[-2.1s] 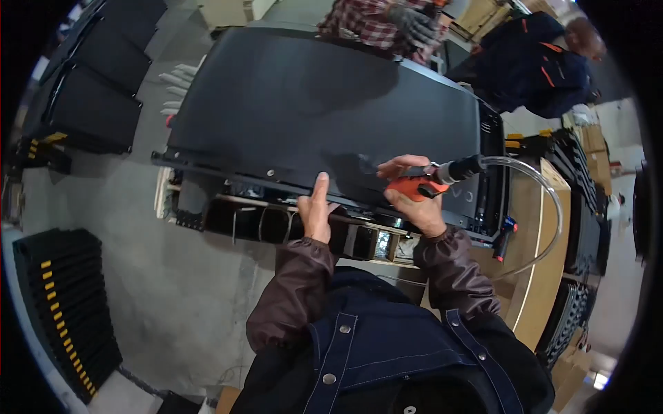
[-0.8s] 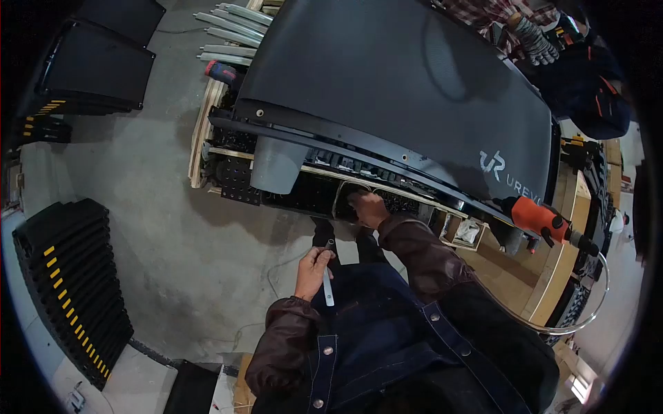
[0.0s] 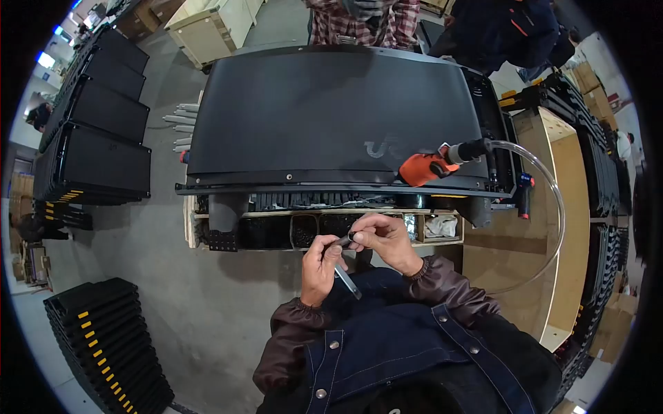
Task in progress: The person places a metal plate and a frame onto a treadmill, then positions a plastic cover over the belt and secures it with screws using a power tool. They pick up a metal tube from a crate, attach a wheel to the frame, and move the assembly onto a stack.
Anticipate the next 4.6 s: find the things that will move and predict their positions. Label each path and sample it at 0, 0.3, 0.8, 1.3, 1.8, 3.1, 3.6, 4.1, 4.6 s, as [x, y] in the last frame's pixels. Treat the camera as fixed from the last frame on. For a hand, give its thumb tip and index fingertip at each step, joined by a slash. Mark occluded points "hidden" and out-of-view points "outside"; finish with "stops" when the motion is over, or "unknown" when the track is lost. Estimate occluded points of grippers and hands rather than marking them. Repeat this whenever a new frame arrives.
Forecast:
small silver wrench: [344, 275] [374, 243] [387, 228] [372, 244] [380, 224] [403, 229] [414, 238] [416, 244] hidden
left hand: [338, 245]/[340, 243] [379, 245]/[375, 237] [385, 234]/[385, 220] [390, 212]/[391, 213] [399, 221]/[392, 226] [409, 190]/[415, 189] [427, 200]/[430, 195] [443, 201]/[443, 193] [393, 197]/[395, 191]
right hand: [356, 236]/[352, 233] [395, 240]/[397, 233] [404, 224]/[404, 221] [406, 221]/[401, 215] [404, 220]/[397, 217] [408, 167]/[417, 147] [409, 163]/[417, 148] [410, 166]/[416, 149] [417, 173]/[426, 127]

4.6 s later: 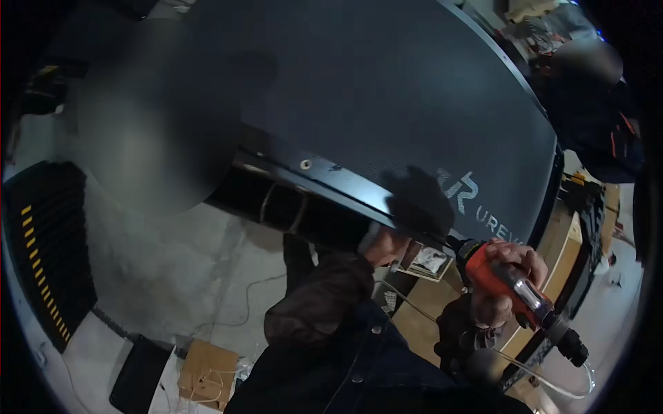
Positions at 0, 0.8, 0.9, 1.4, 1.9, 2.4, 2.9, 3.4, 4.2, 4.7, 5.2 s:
orange pneumatic screwdriver: [502, 282] [518, 293] [501, 305] [514, 302] [473, 337] [479, 344] [482, 337] [485, 333] [504, 333] [506, 324] [548, 317]
handful of small black screws: hidden hidden hidden hidden hidden [319, 226] [317, 226] [332, 259] [454, 312] [487, 309] hidden
left hand: [406, 231]/[412, 223] [229, 188]/[226, 180] [243, 195]/[240, 185] [292, 215]/[289, 198] [338, 238]/[336, 215] [320, 232]/[323, 223] [317, 220]/[323, 216] [335, 244]/[339, 243] [455, 312]/[458, 305] [488, 310]/[487, 304] [504, 267]/[506, 277]
right hand: [490, 310]/[540, 253] [508, 279]/[530, 258] [481, 283]/[511, 268] [528, 295]/[536, 277] [479, 329]/[485, 318] [488, 335]/[492, 325] [489, 330]/[495, 318] [495, 325]/[500, 310] [516, 327]/[517, 317] [516, 318]/[513, 310] [543, 305]/[555, 300]

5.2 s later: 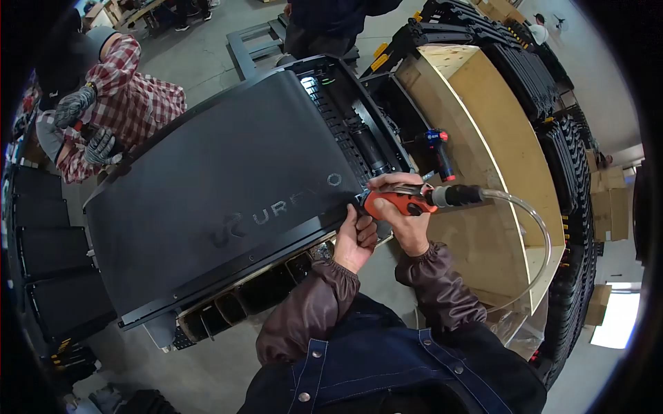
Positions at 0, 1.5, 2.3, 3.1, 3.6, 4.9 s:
orange pneumatic screwdriver: [399, 202] [365, 234] [349, 247] [345, 296] [273, 302] [133, 342]
handful of small black screws: hidden hidden [291, 320] [276, 327] [231, 325] hidden
left hand: [349, 204]/[364, 205] [305, 274]/[298, 258] [293, 319]/[300, 307] [266, 324]/[277, 313] [233, 331]/[230, 325] [163, 310]/[168, 313]
right hand: [377, 202]/[388, 178] [339, 247]/[337, 221] [322, 258]/[324, 240] [346, 285]/[345, 263] [270, 287]/[271, 274] [134, 341]/[125, 328]

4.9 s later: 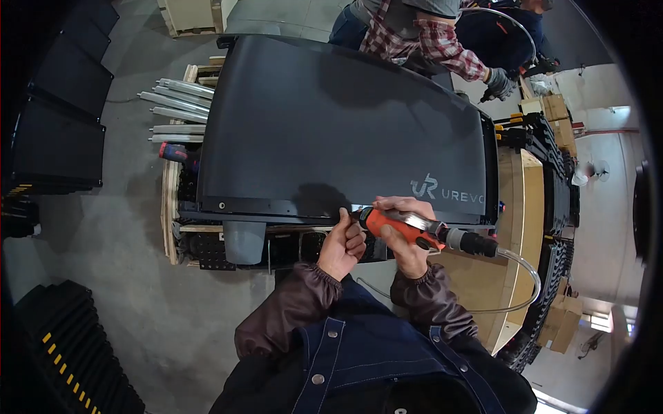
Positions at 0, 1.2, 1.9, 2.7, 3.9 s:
orange pneumatic screwdriver: [404, 227] [362, 201] [396, 231] [431, 218] [331, 223]
handful of small black screws: hidden hidden [322, 260] [317, 259] [243, 244]
left hand: [342, 209]/[359, 215] [426, 201]/[413, 206] [318, 253]/[322, 247] [314, 238]/[312, 230] [241, 245]/[241, 238]
right hand: [380, 228]/[398, 205] [350, 210]/[366, 192] [376, 236]/[375, 217] [427, 217]/[431, 192] [335, 205]/[339, 192]

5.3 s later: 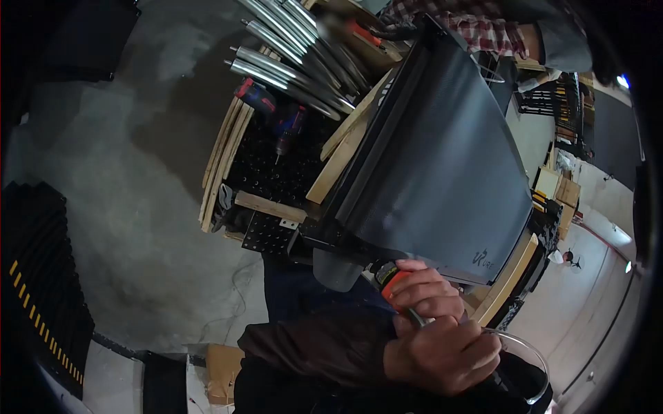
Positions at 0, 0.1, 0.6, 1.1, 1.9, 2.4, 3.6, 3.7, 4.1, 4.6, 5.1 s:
orange pneumatic screwdriver: [404, 292] [399, 286] [439, 340] [421, 355] [461, 338] [456, 306] [463, 282] [463, 282] hidden hidden hidden
left hand: [488, 352]/[481, 352] [491, 333]/[482, 333] [438, 362]/[430, 345] [362, 261]/[367, 252] [386, 302]/[381, 309] [388, 254]/[379, 249] [465, 313]/[462, 310] [475, 320]/[473, 317] [490, 316]/[492, 315] [489, 305]/[489, 304] [492, 316]/[496, 317]
right hand: [405, 313]/[420, 302] [404, 313]/[416, 306] [398, 337]/[409, 307] [378, 326]/[398, 312] [465, 330]/[463, 327] [445, 303]/[449, 301] [476, 320]/[476, 314] [486, 329]/[487, 325] [459, 314]/[458, 314] [447, 290]/[440, 292] [486, 323]/[482, 320]

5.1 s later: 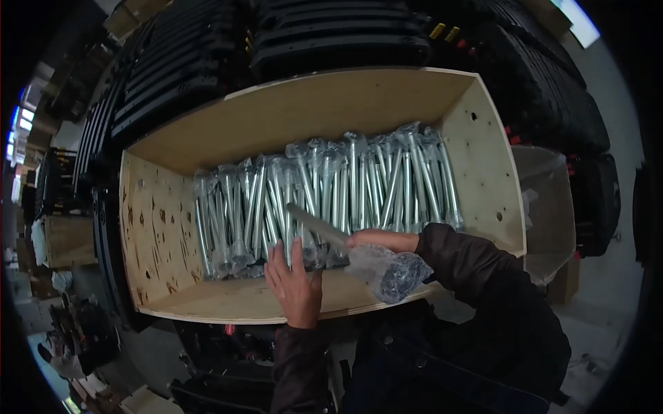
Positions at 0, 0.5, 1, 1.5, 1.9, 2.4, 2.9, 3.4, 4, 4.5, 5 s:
metal roller tube with black pulley wheel: [350, 246] [386, 341] [390, 372] outside outside outside outside outside outside outside outside
clear plastic wrapping bag: [388, 272] [455, 341] [551, 277] hidden hidden hidden hidden hidden hidden hidden hidden
black rubber drive belt: hidden hidden hidden outside [210, 365] [208, 358] [204, 360] [195, 366] outside outside outside
left hand: [310, 265]/[297, 243] [369, 356]/[365, 343] [397, 390]/[382, 385] outside outside outside outside outside outside outside outside
right hand: [348, 238]/[344, 253] [457, 281]/[446, 284] [507, 277]/[500, 273] outside [217, 356]/[213, 350] [211, 352]/[208, 346] [206, 354]/[201, 351] [186, 361]/[187, 358] outside outside outside

